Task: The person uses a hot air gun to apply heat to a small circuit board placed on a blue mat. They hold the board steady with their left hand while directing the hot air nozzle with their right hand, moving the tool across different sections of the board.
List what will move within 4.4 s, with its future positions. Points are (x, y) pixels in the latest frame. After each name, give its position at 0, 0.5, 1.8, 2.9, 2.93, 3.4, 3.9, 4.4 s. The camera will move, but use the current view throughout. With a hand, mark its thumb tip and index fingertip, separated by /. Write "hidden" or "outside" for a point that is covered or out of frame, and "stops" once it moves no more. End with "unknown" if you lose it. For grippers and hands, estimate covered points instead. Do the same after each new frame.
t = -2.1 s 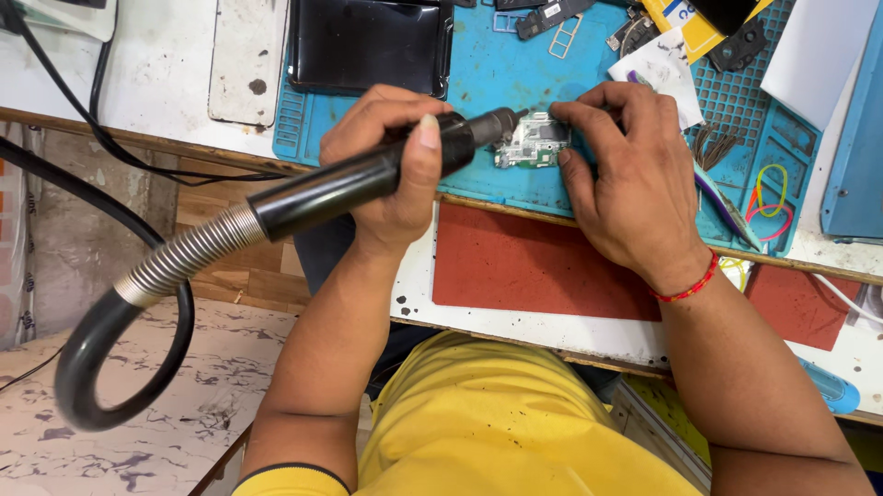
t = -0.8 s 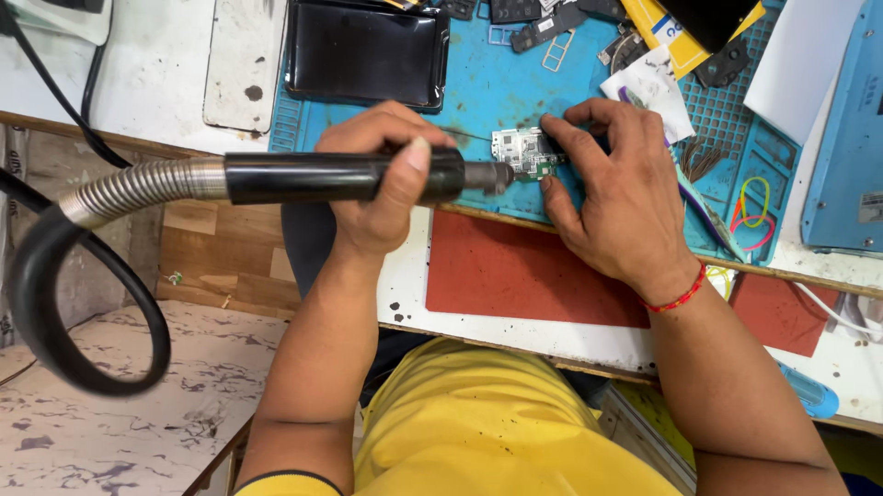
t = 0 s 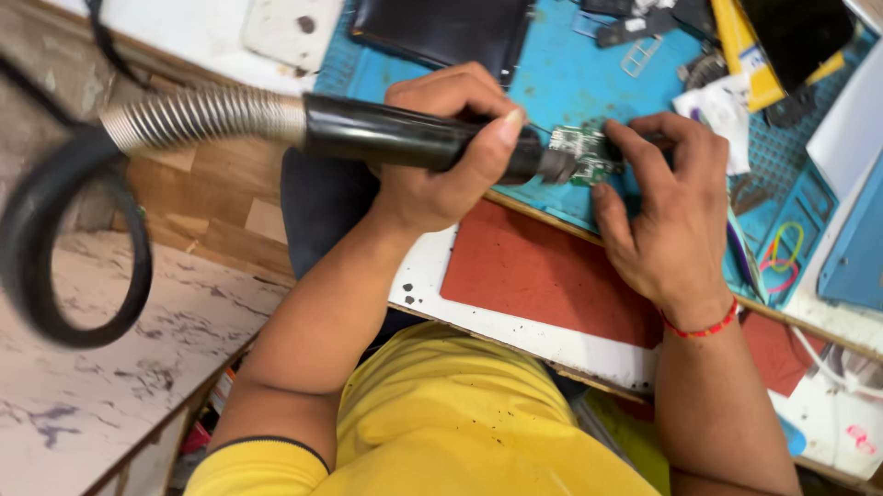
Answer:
black hot air gun with hose: (400, 136) (420, 141) (404, 149) (411, 149) (414, 154) (417, 158) (408, 145) (409, 137)
left hand: (510, 130)/(507, 131) (516, 120)/(515, 109) (513, 124)/(512, 123) (517, 121)/(515, 113) (519, 125)/(517, 115) (532, 130)/(525, 120) (519, 121)/(524, 107) (521, 117)/(521, 108)
right hand: (599, 189)/(613, 134) (607, 181)/(645, 112) (602, 193)/(628, 141) (628, 182)/(629, 144) (629, 183)/(629, 144) (632, 186)/(634, 145) (637, 189)/(636, 147) (626, 178)/(629, 140)

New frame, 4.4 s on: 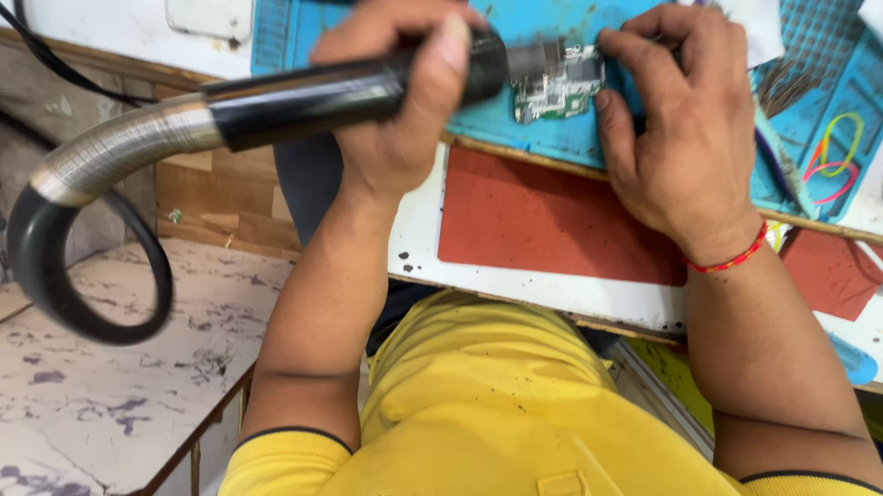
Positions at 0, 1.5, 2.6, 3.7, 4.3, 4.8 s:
black hot air gun with hose: (334, 95) (347, 109) (343, 105) (350, 114) (336, 108) (356, 123)
left hand: (457, 47)/(463, 37) (470, 59)/(474, 45) (459, 61)/(464, 53) (464, 62)/(475, 44) (452, 55)/(460, 26) (471, 67)/(477, 43)
right hand: (616, 103)/(611, 55) (607, 95)/(615, 43) (618, 111)/(609, 46) (601, 102)/(608, 57) (613, 99)/(613, 47) (625, 95)/(626, 42)

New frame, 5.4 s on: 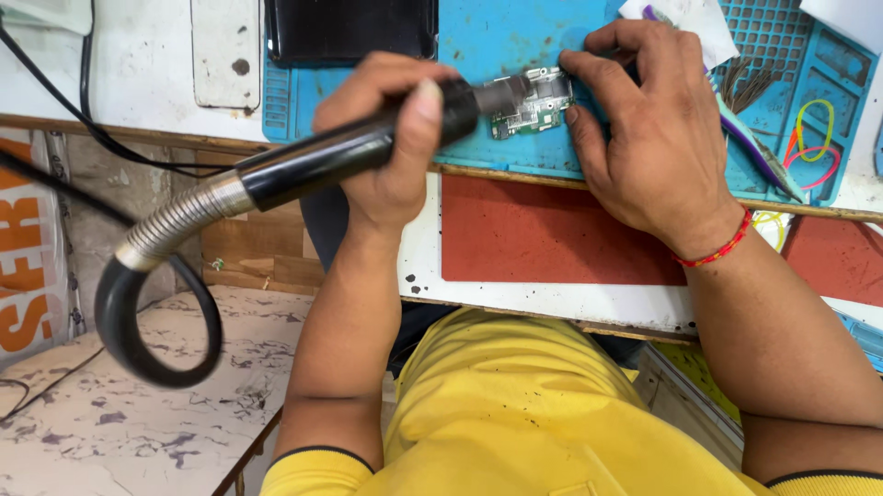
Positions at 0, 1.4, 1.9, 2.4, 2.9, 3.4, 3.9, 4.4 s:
black hot air gun with hose: (342, 150) (328, 66) (312, 131) (332, 139) (345, 145) (338, 154) (340, 152) (327, 156)
left hand: (434, 102)/(441, 81) (475, 48)/(475, 57) (398, 79)/(414, 78) (430, 81)/(438, 74) (437, 81)/(442, 67) (440, 92)/(446, 81) (442, 112)/(443, 110) (414, 96)/(417, 90)
right hand: (575, 118)/(571, 65) (565, 138)/(554, 86) (568, 123)/(558, 66) (582, 115)/(572, 57) (728, 66)/outside (642, 124)/(658, 62) (581, 130)/(575, 78) (581, 126)/(572, 67)

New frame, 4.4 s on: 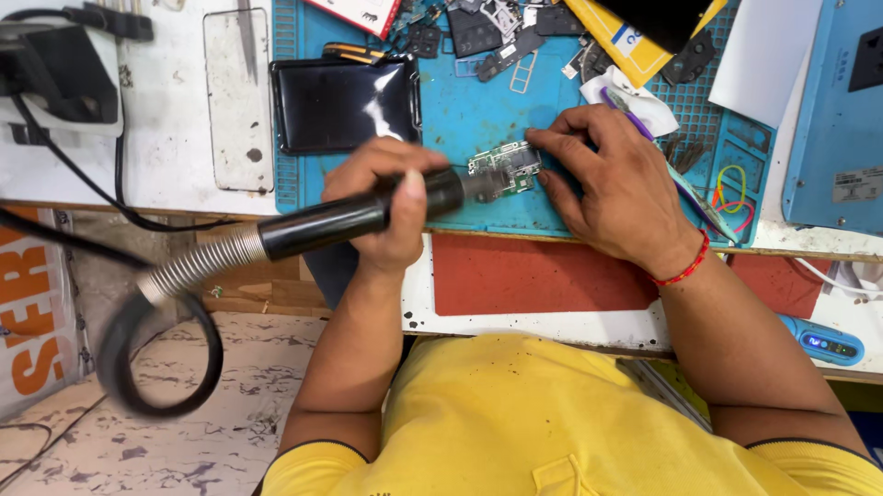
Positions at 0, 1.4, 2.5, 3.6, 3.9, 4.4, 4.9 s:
black hot air gun with hose: (345, 216) (349, 209) (359, 222) (355, 214) (356, 225) (359, 225) (364, 226)
left hand: (411, 171)/(412, 162) (415, 177)/(420, 171) (432, 179)/(428, 167) (432, 177)/(430, 165) (421, 174)/(422, 161) (431, 176)/(426, 164) (442, 194)/(436, 178)

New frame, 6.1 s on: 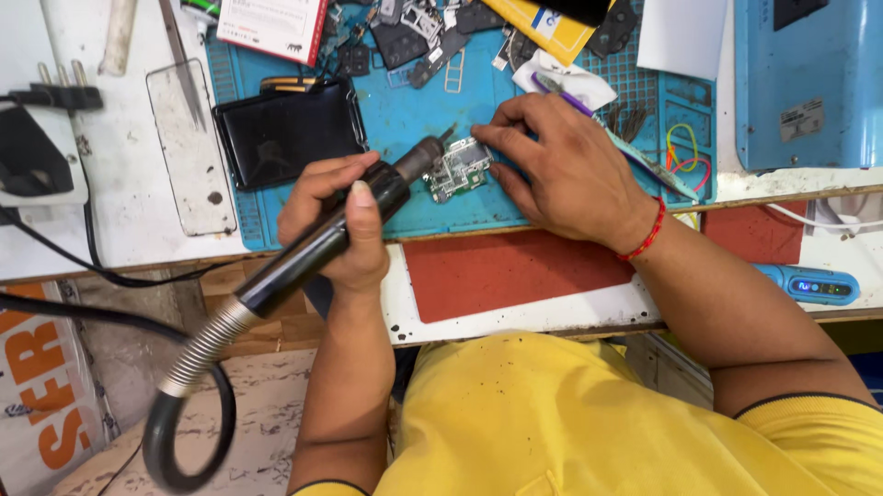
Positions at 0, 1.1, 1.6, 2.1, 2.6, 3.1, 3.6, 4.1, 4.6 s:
black hot air gun with hose: (315, 247) (325, 237) (331, 226) (337, 237) (328, 236) (326, 224) (337, 238) (335, 241) (323, 231)
left hand: (372, 193)/(369, 176) (378, 183)/(375, 175) (395, 184)/(393, 174) (390, 187)/(392, 176) (385, 180)/(380, 170) (389, 179)/(386, 167) (394, 192)/(391, 179) (384, 184)/(382, 172) (383, 181)/(382, 169)

